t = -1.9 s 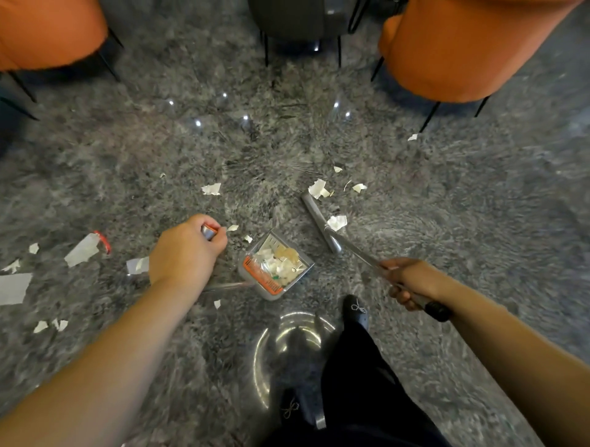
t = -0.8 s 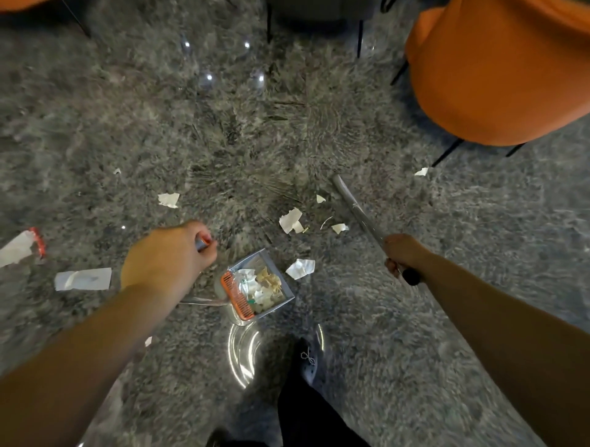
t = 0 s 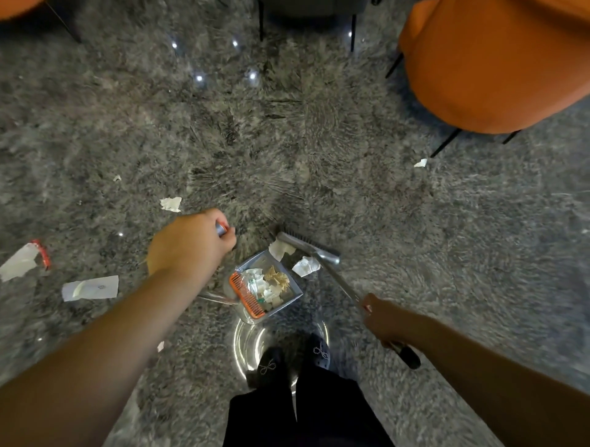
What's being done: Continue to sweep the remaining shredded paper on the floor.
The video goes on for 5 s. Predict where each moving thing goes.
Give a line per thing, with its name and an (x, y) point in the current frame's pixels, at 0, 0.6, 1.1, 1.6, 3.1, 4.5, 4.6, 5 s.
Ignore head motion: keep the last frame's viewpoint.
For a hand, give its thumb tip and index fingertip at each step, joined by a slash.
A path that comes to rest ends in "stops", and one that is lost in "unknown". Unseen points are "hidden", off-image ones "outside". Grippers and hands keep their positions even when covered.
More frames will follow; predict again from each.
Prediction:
grey dustpan with orange comb: (265, 287) (252, 313) (308, 250) (422, 155) (468, 108) outside outside outside
grey broom with metal handle: (310, 249) (272, 288) (350, 227) (456, 142) (458, 126) outside outside outside
left hand: (233, 226)/(223, 229) (223, 243)/(210, 250) (266, 192)/(254, 195) (396, 103)/(387, 105) (468, 61)/(462, 61) outside outside outside
right hand: (368, 316)/(364, 303) (344, 353)/(337, 360) (400, 302)/(392, 301) (493, 197)/(494, 200) (498, 180)/(498, 178) outside outside outside

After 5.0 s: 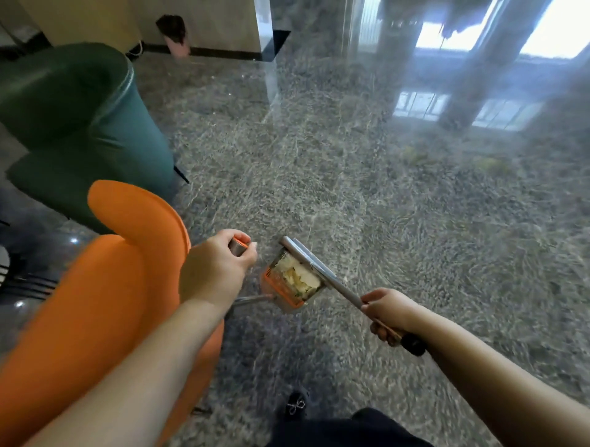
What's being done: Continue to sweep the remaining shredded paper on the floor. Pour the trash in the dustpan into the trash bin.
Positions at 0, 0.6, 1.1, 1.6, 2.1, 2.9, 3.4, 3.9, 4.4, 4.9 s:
grey dustpan with orange comb: (291, 280) (279, 130) (241, 69) (218, 26) outside outside outside outside outside outside
grey broom with metal handle: (309, 261) (291, 141) (251, 84) (230, 42) (213, 12) outside outside outside outside outside
left hand: (255, 242)/(248, 243) (253, 105)/(248, 107) (218, 50)/(214, 50) (198, 9)/(195, 9) outside outside outside outside outside outside
right hand: (365, 308)/(360, 307) (330, 160)/(326, 165) (284, 94)/(282, 100) (256, 50)/(255, 56) (238, 17)/(237, 24) outside outside outside outside outside

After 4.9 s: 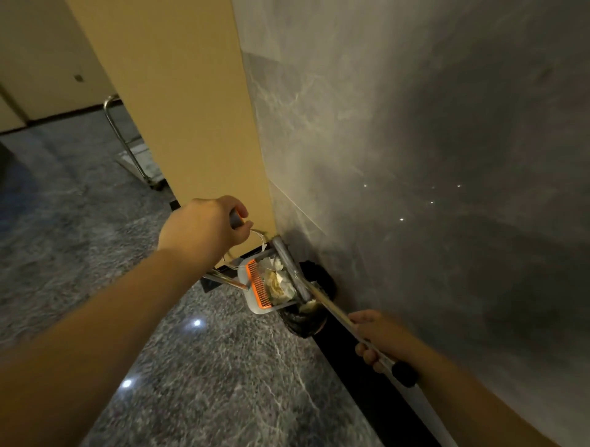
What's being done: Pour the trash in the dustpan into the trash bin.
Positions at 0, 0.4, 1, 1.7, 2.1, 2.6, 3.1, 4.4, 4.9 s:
grey dustpan with orange comb: (270, 282) (339, 267) (385, 270) (389, 260) (397, 260) (395, 258) (391, 255) hidden (386, 258)
grey broom with metal handle: (292, 268) (345, 259) (395, 261) (384, 259) (387, 258) (388, 259) (389, 259) (397, 261) (392, 262)
left hand: (250, 220)/(240, 213) (318, 238)/(311, 227) (371, 242)/(359, 227) (383, 233)/(367, 222) (395, 229)/(381, 218) (395, 230)/(385, 217) (386, 224)/(375, 210) unknown
right hand: (354, 325)/(347, 322) (411, 307)/(403, 304) (431, 311)/(428, 306) (422, 318)/(415, 309) (422, 317)/(408, 304) (420, 315)/(407, 301) (422, 316)/(407, 304) (415, 310)/(407, 295) (414, 310)/(402, 303)

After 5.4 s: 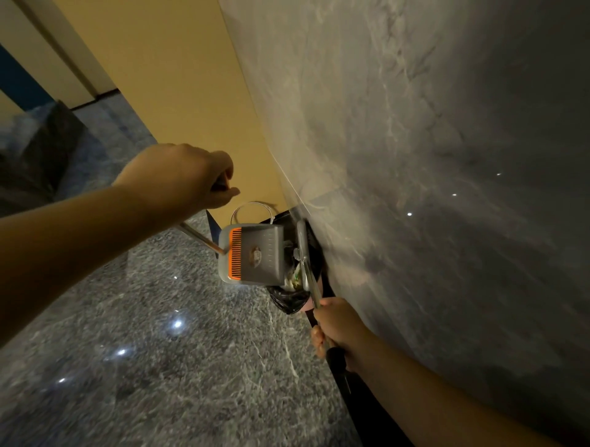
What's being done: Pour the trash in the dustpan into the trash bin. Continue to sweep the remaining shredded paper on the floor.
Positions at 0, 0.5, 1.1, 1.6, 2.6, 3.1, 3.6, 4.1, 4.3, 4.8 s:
grey dustpan with orange comb: (252, 254) (258, 264) (242, 276) (216, 299) outside hidden hidden hidden hidden hidden
grey broom with metal handle: (304, 254) (300, 256) (266, 264) (263, 270) outside hidden hidden hidden hidden hidden
left hand: (234, 189)/(224, 170) (240, 212)/(227, 194) (211, 221)/(196, 205) (165, 242)/(149, 229) outside unknown
right hand: (323, 315)/(323, 292) (318, 316)/(313, 294) (288, 328)/(280, 318) (282, 337)/(282, 330) outside outside unknown

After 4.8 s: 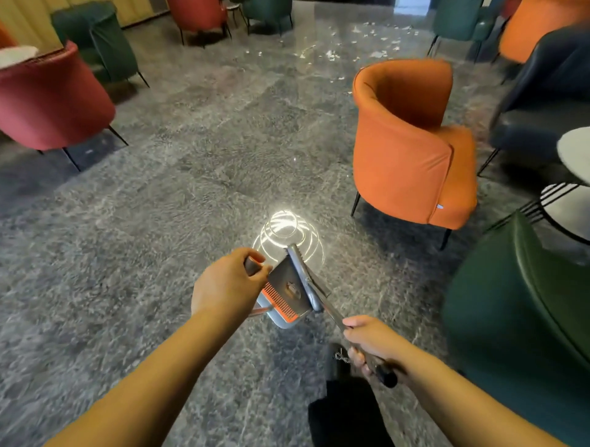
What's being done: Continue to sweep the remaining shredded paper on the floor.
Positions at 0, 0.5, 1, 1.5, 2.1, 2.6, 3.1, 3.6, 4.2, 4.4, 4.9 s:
grey dustpan with orange comb: (287, 292) (292, 163) (273, 107) (282, 70) (288, 30) (308, 17) (329, 6) (334, 5) (348, 9) stops
grey broom with metal handle: (305, 278) (305, 170) (289, 115) (293, 81) (300, 46) (317, 26) (338, 14) (345, 5) (364, 10) (367, 13) (365, 17)
left hand: (268, 263)/(262, 267) (274, 153)/(270, 151) (262, 98)/(261, 95) (271, 64)/(271, 61) (282, 28)/(280, 22) (301, 12)/(301, 10) outside outside (345, 1)/(343, 2) stops
right hand: (346, 333)/(342, 322) (331, 195)/(330, 195) (309, 134)/(306, 133) (308, 94)/(306, 96) (311, 58)/(309, 57) (324, 36)/(323, 37) (345, 20)/(344, 23) (350, 11)/(350, 13) (369, 13)/(369, 16) (372, 15)/(373, 19) (371, 18)/(370, 21)

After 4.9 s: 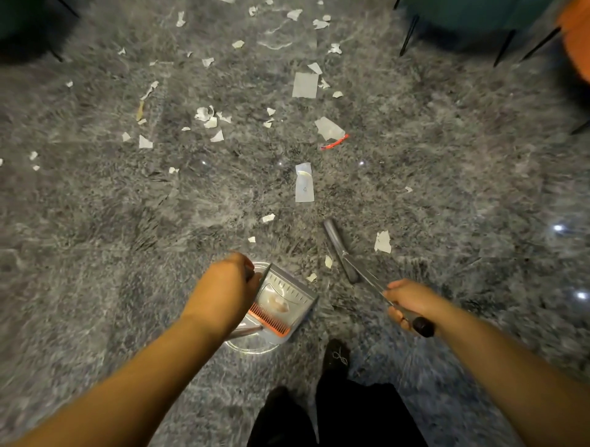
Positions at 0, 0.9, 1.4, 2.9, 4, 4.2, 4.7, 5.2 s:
grey dustpan with orange comb: (280, 302) (268, 350) (299, 332) (392, 202) (153, 220) (143, 221) (136, 215) (205, 135)
grey broom with metal handle: (341, 251) (284, 317) (354, 282) (379, 190) (224, 181) (196, 199) (163, 208) (258, 111)
small oblong white paper scrap: (268, 218) (268, 218) (268, 218) (268, 218) (268, 218) (245, 234) hidden hidden
left hand: (258, 268)/(249, 270) (255, 293)/(245, 294) (282, 285)/(275, 272) (363, 181)/(354, 175) (119, 180)/(113, 179) (108, 180)/(102, 180) (98, 178)/(91, 175) (168, 105)/(164, 102)
right hand: (385, 295)/(382, 295) (358, 383)/(353, 367) (397, 372)/(405, 350) (446, 240)/(440, 234) (257, 210)/(255, 211) (234, 224)/(235, 221) (225, 231)/(225, 227) (299, 149)/(301, 147)

